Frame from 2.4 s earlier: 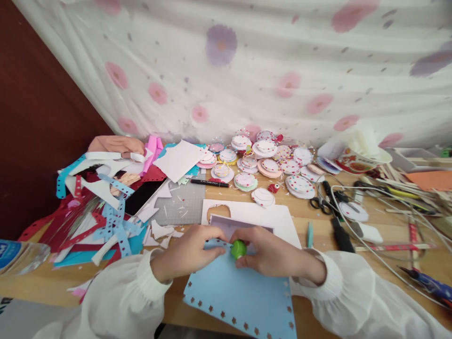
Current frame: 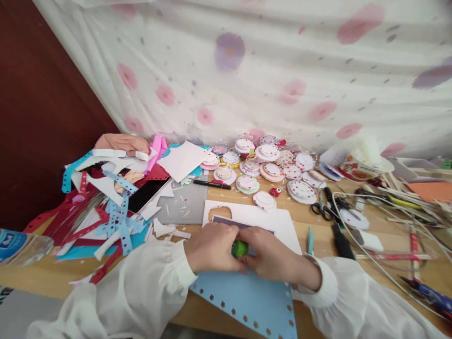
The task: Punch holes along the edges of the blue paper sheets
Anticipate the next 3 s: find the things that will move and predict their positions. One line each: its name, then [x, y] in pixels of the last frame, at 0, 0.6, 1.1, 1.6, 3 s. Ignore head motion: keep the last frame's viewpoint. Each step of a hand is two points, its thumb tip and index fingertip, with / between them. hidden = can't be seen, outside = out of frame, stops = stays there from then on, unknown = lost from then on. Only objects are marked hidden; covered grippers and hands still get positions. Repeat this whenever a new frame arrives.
light blue paper sheet: [246, 294] [241, 285] [235, 301] [179, 219] [160, 152]
green craft hole punch: [240, 249] [246, 244] [285, 222] [279, 224] [280, 220]
white paper sheet: [184, 160] [184, 160] [184, 160] [184, 160] [180, 148]
left hand: [246, 271]/[234, 246] [231, 262]/[238, 242] [215, 270]/[218, 268] [167, 209]/[166, 203] [152, 164]/[166, 155]
right hand: [246, 259]/[238, 254] [245, 256]/[236, 245] [288, 224]/[277, 218] [286, 224]/[272, 223] [287, 217]/[275, 220]

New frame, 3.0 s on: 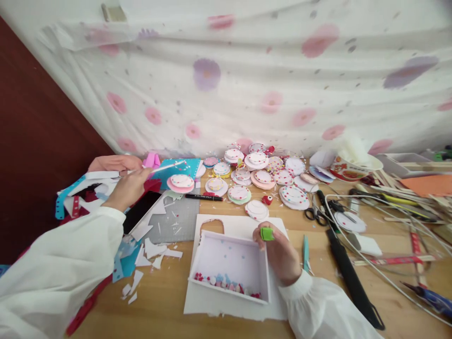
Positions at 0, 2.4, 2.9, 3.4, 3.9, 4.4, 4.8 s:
light blue paper sheet: [150, 171] hidden [149, 188] stops
green craft hole punch: [267, 234] [272, 236] [276, 237] [274, 242] [274, 238] [274, 231] [299, 239]
turquoise paper sheet: [177, 171] hidden [214, 273] [233, 273] [233, 271] [236, 285] [218, 286]
white paper sheet: [167, 167] hidden [174, 181] stops
right hand: [274, 230]/[262, 233] [263, 239]/[266, 234] [272, 237]/[269, 235] [266, 249]/[268, 238] [270, 246]/[268, 233] [270, 236]/[266, 228] [298, 243]/[289, 232]

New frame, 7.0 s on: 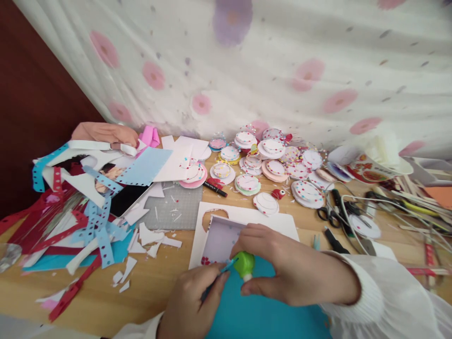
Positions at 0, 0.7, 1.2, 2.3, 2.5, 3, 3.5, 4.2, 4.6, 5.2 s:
green craft hole punch: [244, 265] [242, 260] [239, 265] [245, 258] [244, 258] [244, 249] [251, 231] [246, 258] stops
turquoise paper sheet: [265, 309] [265, 311] [261, 313] [260, 307] [259, 307] [259, 301] [260, 302] [259, 307] stops
left hand: [225, 274]/[230, 284] [233, 284]/[221, 241] [256, 294]/[229, 271] [226, 268]/[230, 242] [226, 270]/[232, 243] [222, 269]/[229, 251] [220, 271]/[211, 288] [227, 261]/[219, 278] [228, 262]/[222, 278] [228, 261]/[222, 275]
right hand: [244, 290]/[234, 268] [242, 272]/[237, 262] [243, 277]/[240, 270] [243, 279]/[234, 256] [242, 279]/[234, 257] [243, 268]/[235, 250] [254, 223]/[247, 252] [247, 283]/[236, 254] [247, 289]/[236, 261] [245, 285]/[240, 264]

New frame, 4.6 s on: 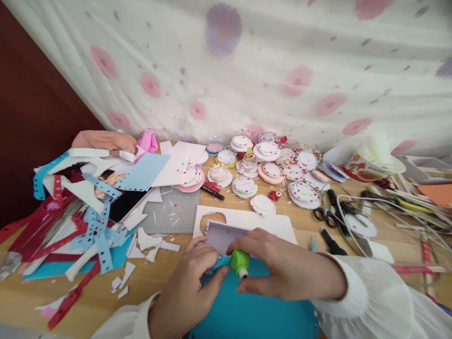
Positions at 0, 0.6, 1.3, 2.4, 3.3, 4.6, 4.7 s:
green craft hole punch: [240, 262] [240, 261] [239, 260] [238, 261] [250, 242] [305, 287] [303, 290]
turquoise paper sheet: [254, 311] [253, 310] [252, 309] [252, 312] [251, 308] [234, 303] [237, 303]
left hand: [224, 264]/[218, 280] [224, 263]/[218, 278] [223, 263]/[217, 278] [254, 292]/[229, 268] [228, 282]/[214, 296] [202, 279]/[190, 289] [205, 284]/[193, 293]
right hand: [242, 290]/[231, 263] [240, 286]/[236, 266] [240, 285]/[235, 263] [244, 276]/[233, 263] [248, 250]/[245, 249] [316, 301]/[290, 283] [316, 304]/[292, 285]

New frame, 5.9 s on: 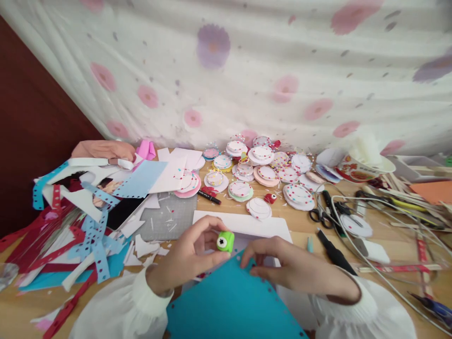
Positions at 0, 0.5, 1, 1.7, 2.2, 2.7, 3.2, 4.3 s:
green craft hole punch: [225, 242] [232, 240] [231, 249] [235, 259] [235, 257] [236, 259] stops
turquoise paper sheet: [233, 303] [243, 291] [247, 302] [251, 304] [252, 305] [254, 306] stops
left hand: [232, 253]/[229, 234] [233, 246]/[235, 229] [233, 256]/[235, 238] [241, 277]/[240, 249] [242, 273]/[242, 252] [245, 275]/[240, 264] [248, 270]/[241, 259] [249, 277]/[245, 261]
right hand: [250, 273]/[241, 268] [250, 253]/[257, 254] [252, 258]/[259, 259] [252, 254]/[255, 258] [252, 256]/[255, 260] [252, 256]/[256, 259] [251, 253]/[254, 258] [257, 277]/[249, 268]

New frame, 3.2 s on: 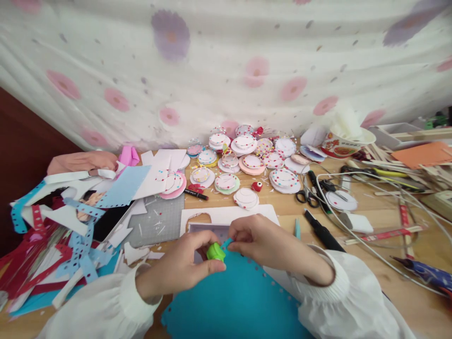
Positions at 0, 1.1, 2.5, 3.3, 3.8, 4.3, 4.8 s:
left hand: [226, 263]/[222, 253] [228, 270]/[226, 255] [226, 257]/[226, 249] [228, 283]/[224, 266] [226, 277]/[221, 262] [223, 273]/[218, 265] [226, 269]/[217, 264]
right hand: [231, 246]/[234, 250] [238, 268]/[231, 260] [233, 257]/[226, 250] [230, 260]/[223, 254] [234, 253]/[250, 255] [234, 253]/[246, 258] [234, 253]/[239, 258]

